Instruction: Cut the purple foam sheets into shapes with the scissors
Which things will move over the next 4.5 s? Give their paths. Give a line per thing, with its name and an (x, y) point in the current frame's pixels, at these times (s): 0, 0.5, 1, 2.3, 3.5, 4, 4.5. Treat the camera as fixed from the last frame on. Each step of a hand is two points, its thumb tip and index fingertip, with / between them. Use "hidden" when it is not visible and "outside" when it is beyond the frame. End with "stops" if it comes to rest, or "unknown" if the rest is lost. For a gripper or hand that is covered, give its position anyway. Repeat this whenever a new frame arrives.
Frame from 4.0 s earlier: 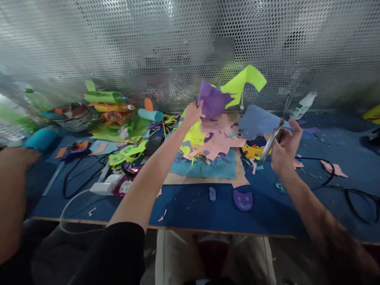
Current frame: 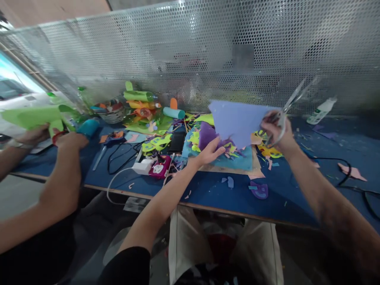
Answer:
metal scissors: (284, 112) (266, 129) (254, 141) (244, 140) (242, 141) (243, 147) (242, 144)
large lavender foam sheet: (240, 122) (234, 131) (236, 121) (222, 119) (209, 114) (213, 113) (224, 119)
dark purple foam sheet: (209, 137) (211, 147) stops
left hand: (227, 148)/(231, 139) (225, 138)/(223, 143) (230, 135)/(227, 140) (217, 125)/(219, 131) (215, 124)/(215, 135) (219, 125)/(216, 136) (228, 131)/(225, 139)

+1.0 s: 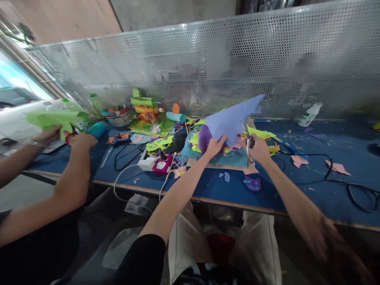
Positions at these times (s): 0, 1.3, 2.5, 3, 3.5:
metal scissors: (248, 140) (239, 139) (237, 140) stops
large lavender foam sheet: (230, 122) (219, 120) (207, 115) (210, 115) (220, 119)
left hand: (226, 134)/(224, 139) (214, 126)/(217, 132) (213, 125)/(212, 135) (216, 126)/(214, 136) (224, 131)/(221, 138)
right hand: (243, 142)/(246, 140) (237, 145)/(243, 137) (235, 145)/(243, 148) (231, 146)/(239, 152) (233, 144)/(239, 150)

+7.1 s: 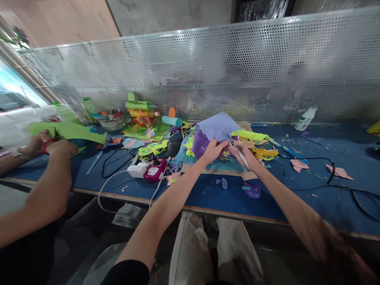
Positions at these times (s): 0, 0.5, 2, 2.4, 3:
left hand: (230, 141)/(224, 151) (223, 136)/(215, 147) (227, 140)/(220, 151) (228, 139)/(220, 150) (220, 132)/(217, 136)

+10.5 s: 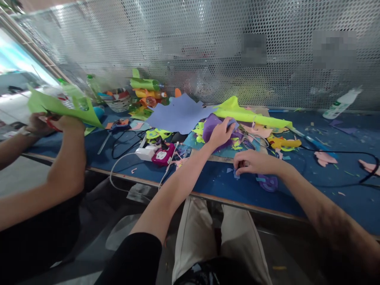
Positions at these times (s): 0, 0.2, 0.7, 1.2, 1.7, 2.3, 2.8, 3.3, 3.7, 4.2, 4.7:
small lavender foam cutout: (236, 174) (236, 174) (236, 174) (236, 174) (236, 173) (235, 174) (236, 171) (250, 130) (257, 126) (251, 128) (247, 129)
small lavender foam rectangle: (233, 124) (233, 124) (233, 124) (232, 123) (232, 124) (232, 124) (232, 123) (237, 126) (246, 128) (241, 126) (243, 128)
left hand: (235, 124)/(233, 121) (235, 125)/(234, 121) (235, 125)/(234, 120) (235, 125)/(235, 120) (235, 125)/(235, 120) (235, 125)/(234, 120) (235, 123)/(234, 122) (241, 124)/(238, 127) (251, 129)/(247, 130) (245, 128)/(241, 124) (248, 135)/(250, 127)
right hand: (236, 175)/(238, 172) (236, 174)/(236, 168) (236, 170)/(237, 171) (239, 173)/(241, 172) (237, 175)/(238, 170) (236, 175)/(236, 170) (238, 170)/(239, 168) (259, 133)/(256, 133) (264, 128)/(262, 122) (258, 130)/(254, 127) (253, 134)/(247, 131)

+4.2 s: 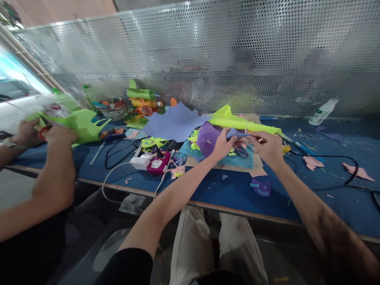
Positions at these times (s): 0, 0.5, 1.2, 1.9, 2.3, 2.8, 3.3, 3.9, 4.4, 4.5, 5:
metal scissors: (240, 150) (240, 150) (240, 150) (240, 150) (240, 150) (241, 142) (242, 141) (247, 134) (242, 139) stops
small lavender foam cutout: (243, 135) (239, 137) (241, 135) (243, 134) (240, 131) (231, 127) (224, 123) (219, 120) (227, 123) stops
small lavender foam rectangle: (234, 134) (236, 136) (240, 135) (241, 134) (238, 131) (229, 127) (222, 124) (217, 121) (225, 124) stops
left hand: (238, 136)/(235, 132) (241, 142)/(242, 135) (240, 133)/(238, 137) (243, 137)/(240, 142) (239, 132)/(234, 139) (231, 126)/(228, 132) (224, 123)/(222, 129) (219, 121)/(219, 127) (227, 126)/(225, 130) stops
right hand: (249, 137)/(246, 135) (246, 141)/(240, 138) (248, 138)/(246, 133) (244, 140)/(242, 141) (248, 137)/(246, 142) (242, 150)/(245, 142) (242, 151)/(248, 144) (239, 144)/(245, 145) (238, 149)/(239, 151) stops

